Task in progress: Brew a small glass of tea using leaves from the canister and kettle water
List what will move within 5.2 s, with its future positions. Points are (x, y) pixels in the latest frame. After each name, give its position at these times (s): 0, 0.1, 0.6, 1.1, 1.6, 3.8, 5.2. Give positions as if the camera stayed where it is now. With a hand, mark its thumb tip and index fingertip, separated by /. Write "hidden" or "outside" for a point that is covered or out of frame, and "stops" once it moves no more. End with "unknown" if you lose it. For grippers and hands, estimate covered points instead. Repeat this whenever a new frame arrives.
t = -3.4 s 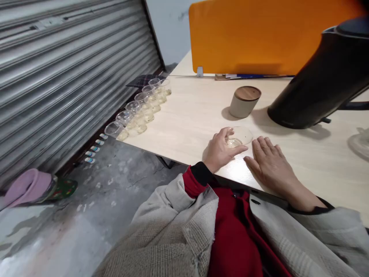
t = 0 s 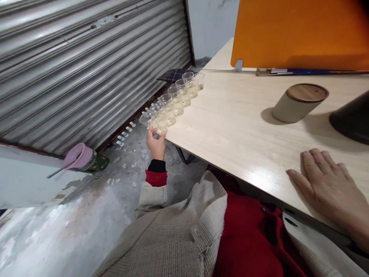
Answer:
clear plastic cup of tea: (199, 81) (199, 81) (199, 81) (199, 81) (199, 81) (198, 80) (193, 76)
left hand: (165, 132)/(152, 126) (165, 132)/(153, 126) (163, 136)/(147, 131) (206, 148)/(204, 137) (240, 148)/(243, 141) (215, 144)/(213, 140) (215, 143)/(213, 139)

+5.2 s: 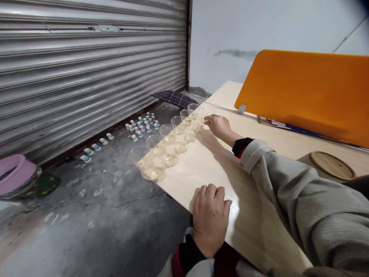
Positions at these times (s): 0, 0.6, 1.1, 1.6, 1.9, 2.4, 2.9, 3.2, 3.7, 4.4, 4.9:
clear plastic cup of tea: (169, 155) (169, 155) (169, 155) (169, 155) (169, 155) (169, 155) (169, 155) (169, 155) (169, 155) (174, 152) (174, 150)
left hand: (227, 200)/(224, 193) (227, 200)/(224, 193) (228, 198)/(223, 192) (229, 198)/(225, 191) (230, 199)/(225, 192) (231, 199)/(225, 192) (230, 199)/(225, 192) (230, 198)/(225, 191) (231, 200)/(226, 194) (232, 200)/(226, 198) (196, 198)/(191, 191)
right hand: (206, 122)/(205, 121) (206, 122)/(205, 122) (202, 133)/(195, 128) (202, 129)/(201, 134) (202, 129)/(200, 131) (197, 144)/(190, 138) (192, 139)/(190, 143) (191, 137)/(189, 140) (190, 149)/(184, 142) (185, 152)/(182, 152) (217, 175)/(211, 167)

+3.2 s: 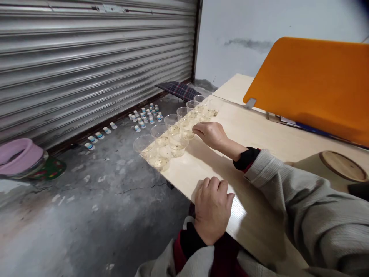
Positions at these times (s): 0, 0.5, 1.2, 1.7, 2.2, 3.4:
clear plastic cup of tea: (158, 159) (158, 159) (158, 159) (158, 159) (158, 156) (165, 162)
left hand: (231, 193)/(227, 186) (232, 195)/(227, 189) (233, 195)/(227, 192) (197, 191)/(193, 183) (164, 165)/(152, 159) (204, 198)/(202, 189)
right hand: (196, 130)/(193, 133) (194, 142)/(187, 134) (188, 145)/(185, 145) (221, 170)/(215, 162) (304, 238)/(292, 223) (336, 271)/(315, 255)

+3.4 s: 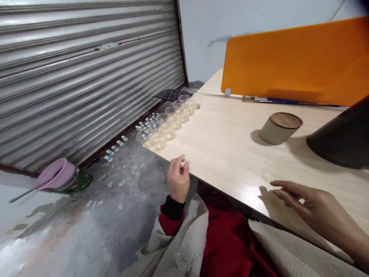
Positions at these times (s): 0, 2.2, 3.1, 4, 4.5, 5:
clear plastic cup: hidden hidden outside hidden (319, 173) (270, 154)

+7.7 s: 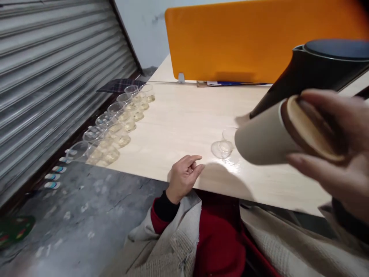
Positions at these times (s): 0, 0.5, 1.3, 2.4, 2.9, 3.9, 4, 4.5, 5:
gray-green tea canister: (274, 134) (235, 172) (233, 170) (229, 169) (230, 169) (236, 170) stops
round wooden lid: (314, 129) (246, 171) (265, 163) (278, 164) stops
long golden spoon: outside outside outside outside outside (290, 166) (277, 171) (255, 165) (250, 160)
left hand: (204, 165)/(203, 160) (239, 195)/(229, 159) (245, 189)/(233, 154) (240, 183)/(227, 151) (240, 183)/(228, 151) (244, 191)/(230, 152) (245, 192)/(230, 152) (248, 194)/(232, 151) (250, 192)/(233, 151)
right hand: (273, 155)/(296, 92) (232, 182)/(241, 149) (255, 161)/(246, 142) outside outside unknown

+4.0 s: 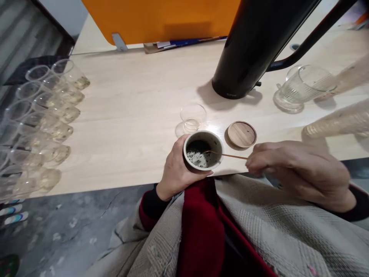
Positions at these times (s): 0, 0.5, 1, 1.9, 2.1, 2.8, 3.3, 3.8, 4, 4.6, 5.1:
long golden spoon: (231, 155) (210, 152) (205, 148) (215, 154) (215, 154) (225, 139) (246, 100) (225, 109) (212, 115) (216, 112) (353, 81)
right hand: (258, 169)/(249, 173) (225, 165)/(217, 169) (223, 161)/(214, 166) (231, 161)/(228, 168) (231, 162)/(228, 169) (237, 123)/(237, 130) (271, 91)/(270, 93) (243, 114)/(233, 114) (229, 124)/(219, 123) (229, 115)/(221, 117) outside

